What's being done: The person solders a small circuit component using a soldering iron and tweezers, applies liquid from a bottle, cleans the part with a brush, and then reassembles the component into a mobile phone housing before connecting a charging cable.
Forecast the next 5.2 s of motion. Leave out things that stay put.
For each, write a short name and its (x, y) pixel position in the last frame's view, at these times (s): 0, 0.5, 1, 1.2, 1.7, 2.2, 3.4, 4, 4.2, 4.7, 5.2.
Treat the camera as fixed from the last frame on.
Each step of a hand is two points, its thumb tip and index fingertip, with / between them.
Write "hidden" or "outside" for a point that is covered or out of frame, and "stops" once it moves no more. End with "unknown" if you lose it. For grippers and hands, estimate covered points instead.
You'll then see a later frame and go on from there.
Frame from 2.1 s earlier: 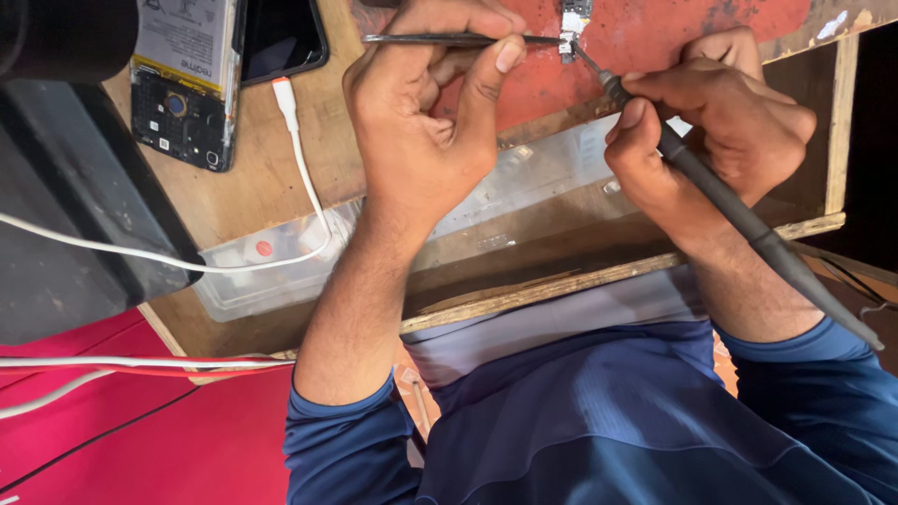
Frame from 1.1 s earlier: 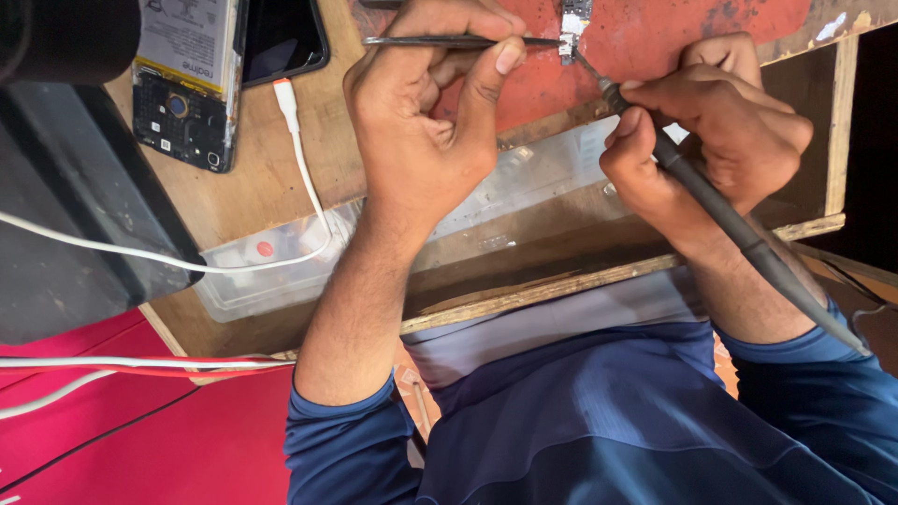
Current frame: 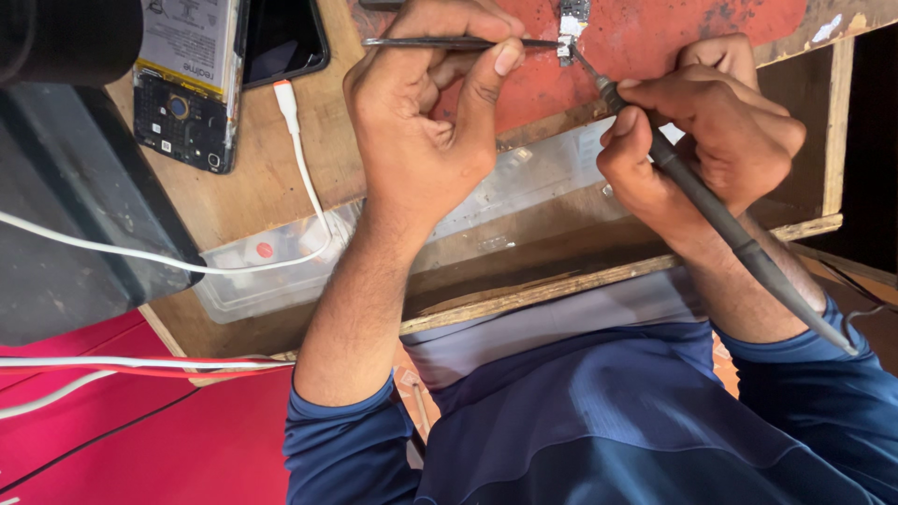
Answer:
soldering iron: (714, 210) (714, 208) (710, 209) (711, 209) (706, 210) (712, 211) (732, 202) (751, 180) (756, 186) (760, 165) (735, 158)
left hand: (511, 47)/(502, 41) (508, 44)/(500, 38) (510, 46)/(501, 40) (511, 45)/(503, 39) (512, 46)/(504, 40) (512, 46)/(504, 40) (507, 46)/(499, 40) (499, 46)/(490, 39) (498, 44)/(489, 38) (494, 29)/(482, 19) (493, 44)/(487, 28)
right hand: (623, 108)/(634, 96) (633, 104)/(634, 89) (633, 104)/(635, 88) (634, 103)/(635, 87) (633, 102)/(635, 86) (634, 102)/(637, 85) (638, 97)/(637, 82) (647, 96)/(643, 74) (646, 85)/(651, 68) (633, 77)/(645, 54) (618, 83)/(635, 61)

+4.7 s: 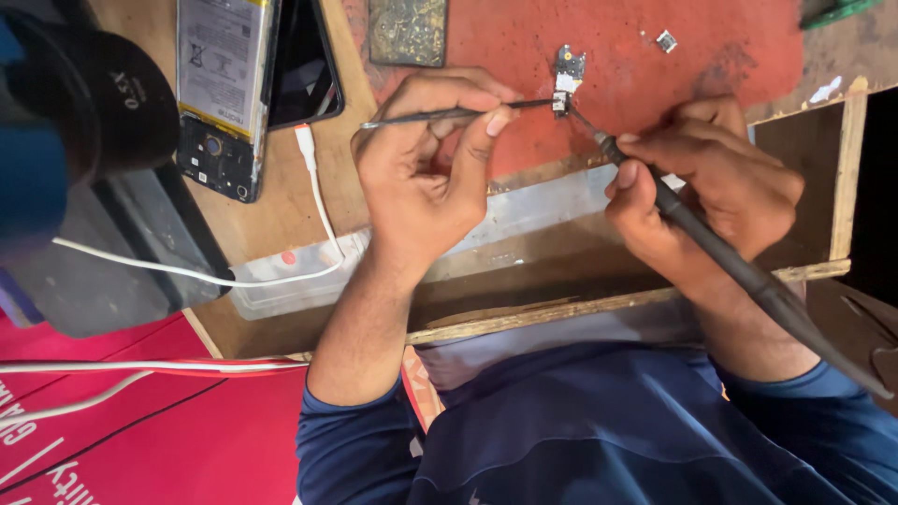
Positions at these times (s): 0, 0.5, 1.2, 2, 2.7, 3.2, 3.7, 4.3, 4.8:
soldering iron: (727, 255) (704, 249) (702, 255) (710, 256) (699, 264) (710, 259) stops
metal tweezers: (456, 112) (455, 130) (461, 133) stops
left hand: (497, 110)/(486, 104) (495, 123)/(490, 113) (498, 128)/(493, 114) (499, 130)/(494, 116) stops
right hand: (621, 160)/(633, 142) (607, 164)/(623, 147) (610, 171)/(629, 161) (613, 172)/(631, 160) (608, 178)/(626, 167) (615, 176)/(633, 165) (613, 176)/(631, 166) (603, 179)/(622, 164) (611, 173)/(626, 162)

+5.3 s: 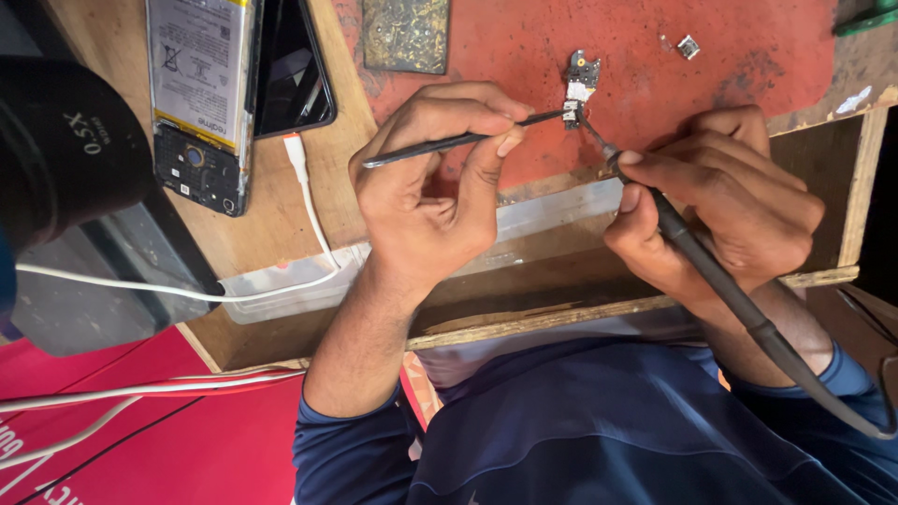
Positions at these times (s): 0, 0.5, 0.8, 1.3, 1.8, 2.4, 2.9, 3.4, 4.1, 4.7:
right hand: (619, 177)/(638, 163) (627, 175)/(649, 164) (620, 174)/(645, 161) (630, 173)/(650, 159) (630, 172)/(650, 157) (636, 171)/(650, 161) (637, 181)/(655, 170) (634, 172)/(654, 164) (633, 177)/(654, 164) (623, 176)/(649, 161)

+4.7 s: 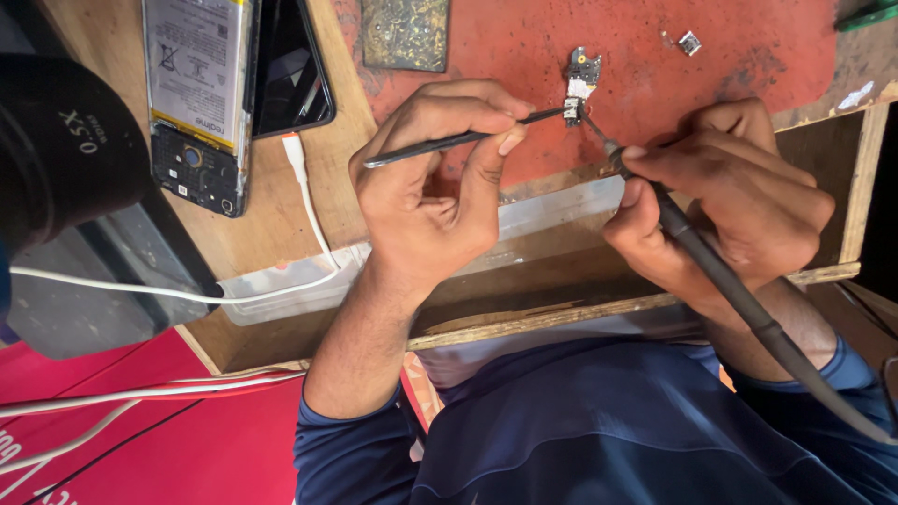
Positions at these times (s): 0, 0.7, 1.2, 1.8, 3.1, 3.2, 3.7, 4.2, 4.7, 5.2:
soldering iron: (728, 281) (740, 282) (733, 282) (743, 282) (738, 280) (738, 281) (731, 281) (780, 274) (859, 245) hidden
metal tweezers: (464, 136) (465, 140) (468, 139) (467, 136) (465, 134) (465, 135) (468, 134) (465, 125) (427, 98) (486, 108)
left hand: (506, 128)/(503, 118) (505, 133)/(506, 121) (508, 131)/(509, 120) (507, 129)/(508, 118) (507, 125)/(505, 115) (507, 125)/(505, 115) (510, 125)/(508, 116) (511, 116)/(510, 104) (479, 95)/(466, 79) (492, 131)/(517, 71)
right hand: (619, 173)/(644, 157) (627, 176)/(648, 163) (624, 174)/(645, 160) (625, 177)/(651, 164) (634, 168)/(652, 157) (632, 169)/(651, 160) (623, 168)/(644, 154) (701, 161)/(719, 139) (865, 134)/outside outside

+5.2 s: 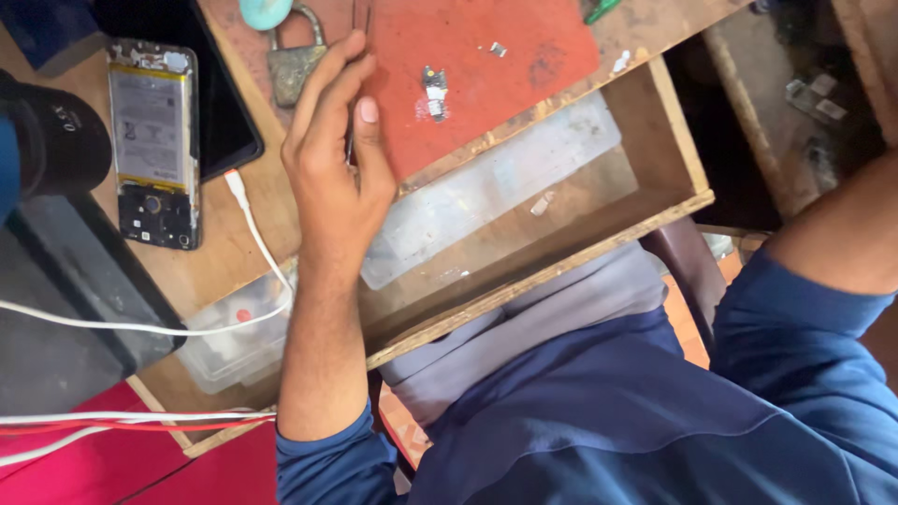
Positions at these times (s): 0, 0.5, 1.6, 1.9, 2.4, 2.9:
left hand: (363, 97)/(367, 61) (400, 96)/(393, 60) (404, 94)/(426, 51) (417, 98)/(447, 59) (426, 109)/(422, 82) (430, 119)/(418, 86)
right hand: outside (698, 27)/outside (500, 138)/(487, 114) (502, 132)/(486, 121) unknown

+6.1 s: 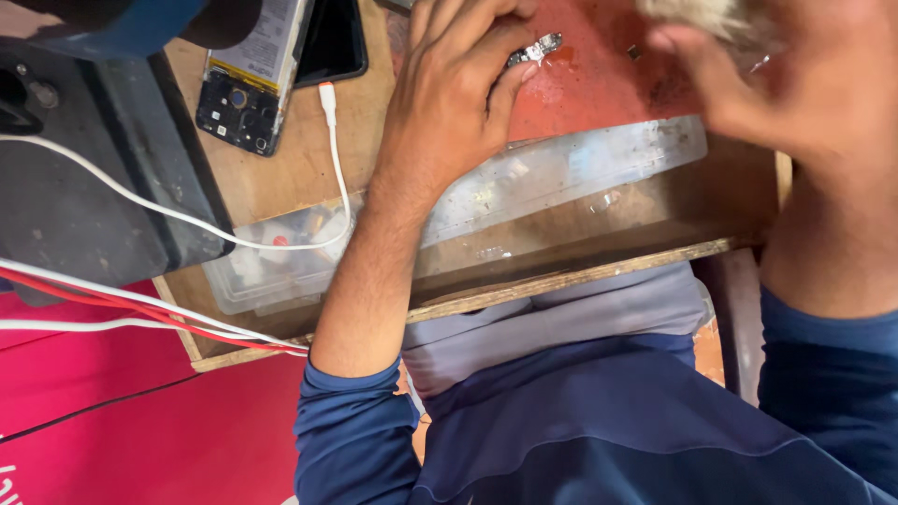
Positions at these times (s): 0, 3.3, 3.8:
small circuit board: (535, 50) (559, 58) (546, 67)
left hand: (534, 66)/(528, 41) (544, 81)/(545, 37) (536, 76)/(539, 33)

